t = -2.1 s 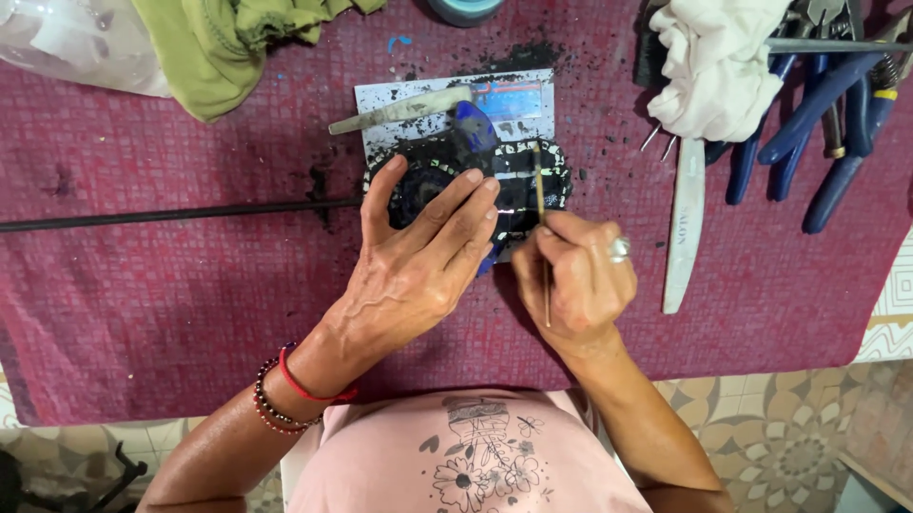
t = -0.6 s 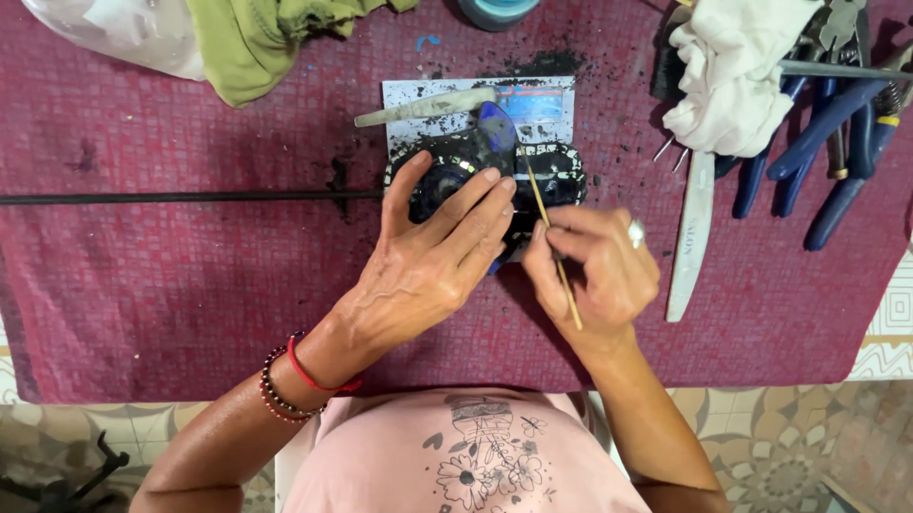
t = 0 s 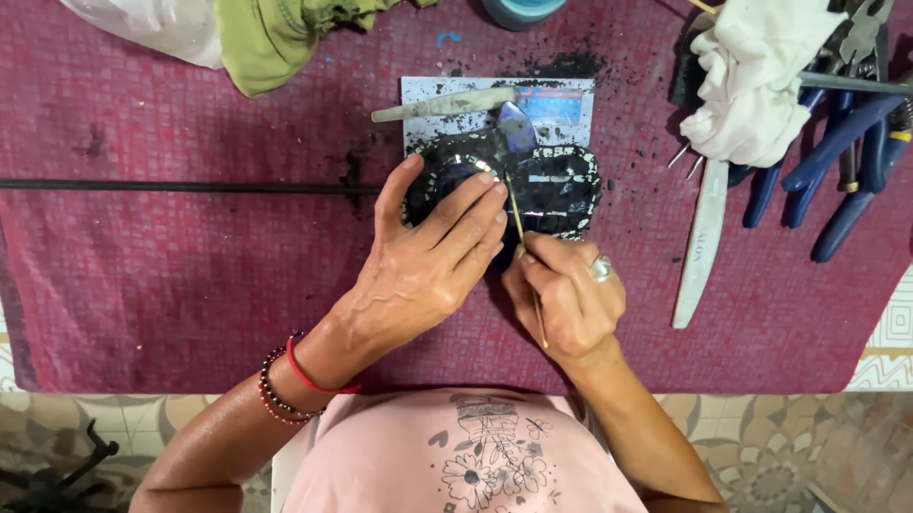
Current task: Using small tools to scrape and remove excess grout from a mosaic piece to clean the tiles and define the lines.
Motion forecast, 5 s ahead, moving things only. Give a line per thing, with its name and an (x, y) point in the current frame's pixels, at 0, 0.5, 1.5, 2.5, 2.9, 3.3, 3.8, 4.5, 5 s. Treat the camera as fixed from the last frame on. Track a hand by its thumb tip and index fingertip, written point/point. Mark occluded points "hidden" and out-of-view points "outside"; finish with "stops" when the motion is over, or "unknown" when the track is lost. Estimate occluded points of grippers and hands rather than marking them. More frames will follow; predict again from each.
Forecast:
thin wooden stick: (525, 259) (523, 253) (527, 270) (529, 267) (541, 259) (539, 247) (538, 247) (540, 252) (550, 246)
right hand: (535, 242)/(540, 266) (530, 236)/(537, 259) (524, 250)/(539, 277) (516, 252)/(536, 276) (528, 241)/(547, 269) (528, 233)/(538, 257) (525, 236)/(540, 256) (547, 239)/(547, 265) (540, 231)/(552, 256)

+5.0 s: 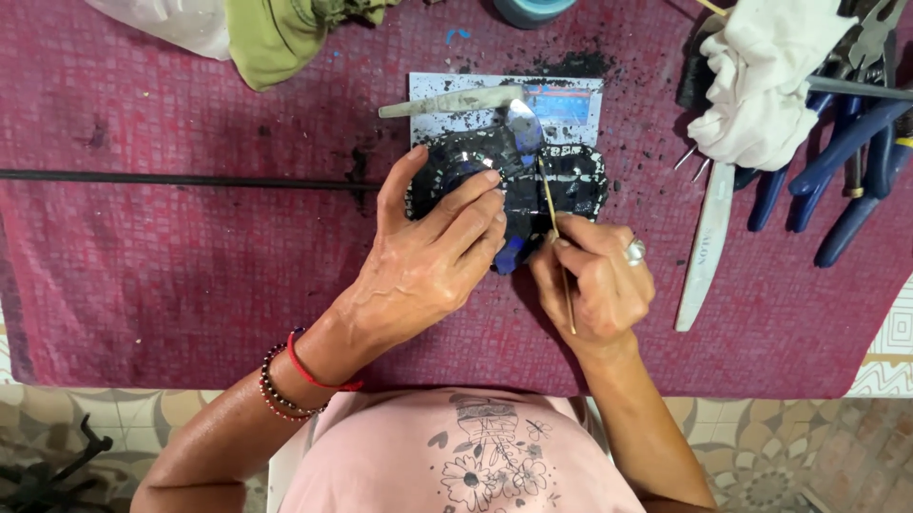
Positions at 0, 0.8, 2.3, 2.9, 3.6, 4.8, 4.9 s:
thin wooden stick: (556, 244) (558, 259) (548, 262) (530, 279) (527, 261) (527, 237) (536, 234)
right hand: (546, 229)/(558, 254) (545, 243)/(562, 272) (535, 244)/(553, 273) (528, 259)/(541, 290) (514, 249)/(531, 271) (517, 225)/(538, 244) (520, 224)/(538, 239)

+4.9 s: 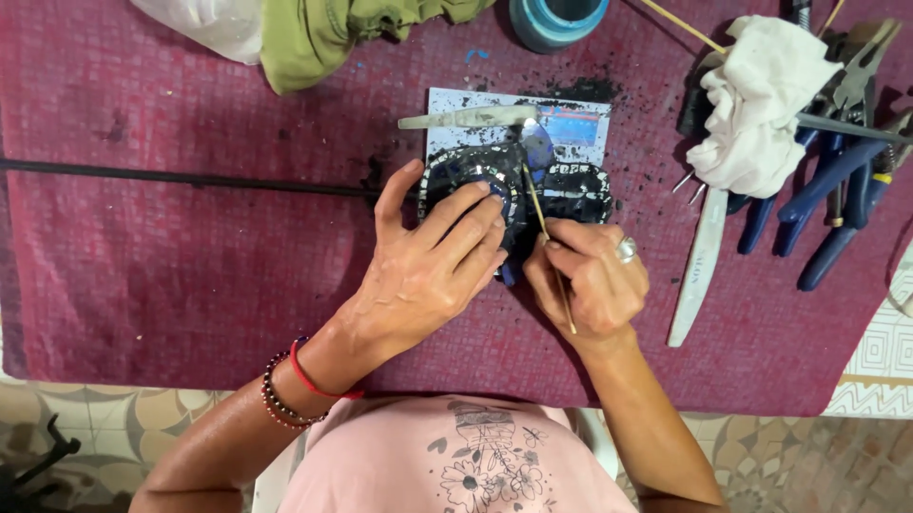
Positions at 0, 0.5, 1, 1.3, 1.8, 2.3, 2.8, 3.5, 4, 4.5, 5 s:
thin wooden stick: (548, 248) (544, 235) (550, 250) (549, 241) (544, 233) (537, 234) (534, 235) (540, 244) (533, 253) (528, 241) (498, 243)
left hand: (506, 237)/(496, 228) (508, 239)/(496, 230) (508, 237)/(496, 229) (508, 238)/(497, 228) (508, 237)/(497, 229) (506, 237)/(497, 228) (506, 237)/(498, 229) (509, 238)/(498, 229) (509, 238)/(498, 230) (507, 240)/(496, 226) (475, 245)/(462, 223)
right hand: (532, 238)/(550, 253) (531, 226)/(546, 242) (538, 231)/(552, 250) (536, 222)/(547, 241) (528, 218)/(541, 239) (521, 222)/(534, 237) (520, 226)/(534, 238) (527, 229)/(542, 249) (527, 235)/(542, 258) (520, 231)/(533, 244) (484, 239)/(499, 250)

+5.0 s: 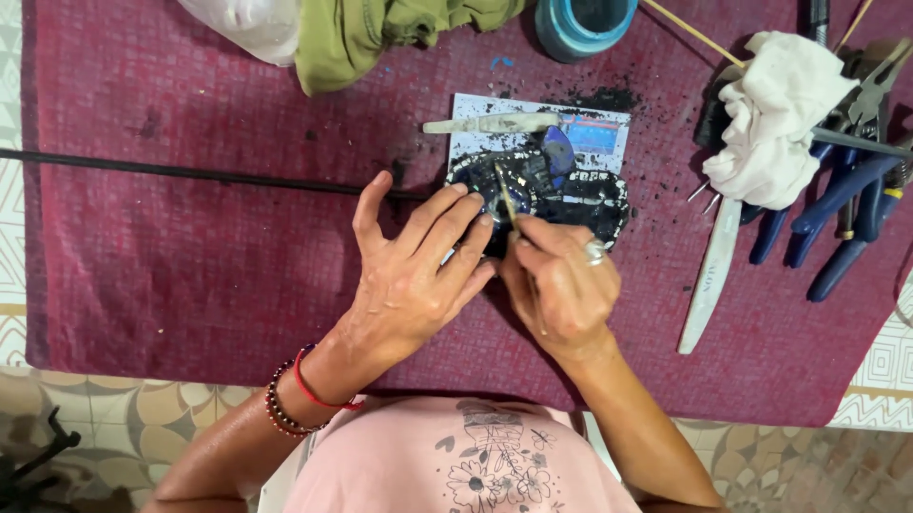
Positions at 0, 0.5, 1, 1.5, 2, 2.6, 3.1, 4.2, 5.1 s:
thin wooden stick: (521, 247) (519, 245) (519, 244) (516, 244) (523, 244) (517, 243) (513, 240) (512, 264) (517, 278)
left hand: (496, 248)/(484, 226) (492, 247)/(485, 222) (493, 248)/(484, 222) (492, 248)/(482, 225) (497, 249)/(483, 224) (492, 247)/(482, 224) (490, 245)/(481, 224) (489, 247)/(467, 230) (502, 250)/(465, 234)
right hand: (507, 243)/(521, 253) (504, 238)/(520, 251) (508, 234)/(522, 247) (510, 229)/(521, 244) (513, 233)/(528, 246) (502, 234)/(516, 245) (499, 234)/(510, 241) (493, 255)/(514, 268) (512, 260)/(529, 283)

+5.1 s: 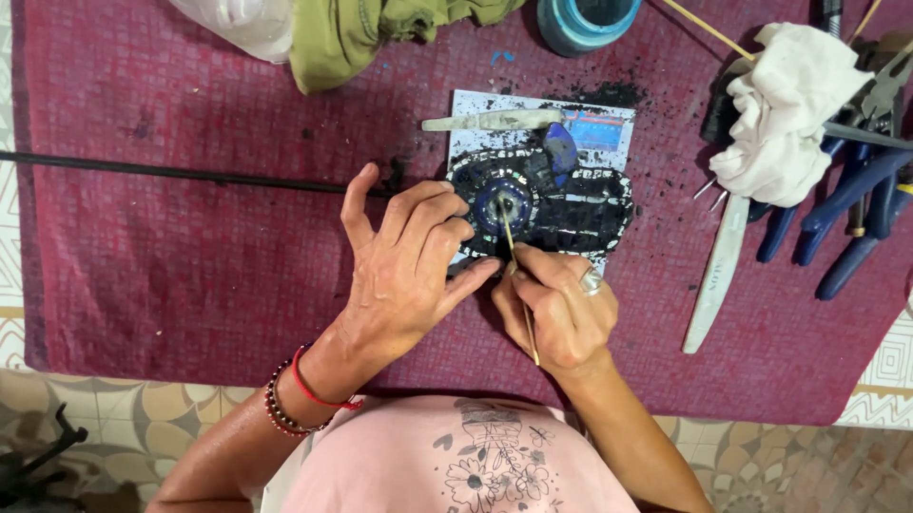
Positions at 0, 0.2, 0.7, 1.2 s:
thin wooden stick: (518, 279) (523, 283) (507, 263) (502, 253)
right hand: (512, 261)/(530, 284) (513, 263)/(532, 285) (498, 250)/(514, 265) (497, 240)/(509, 253)

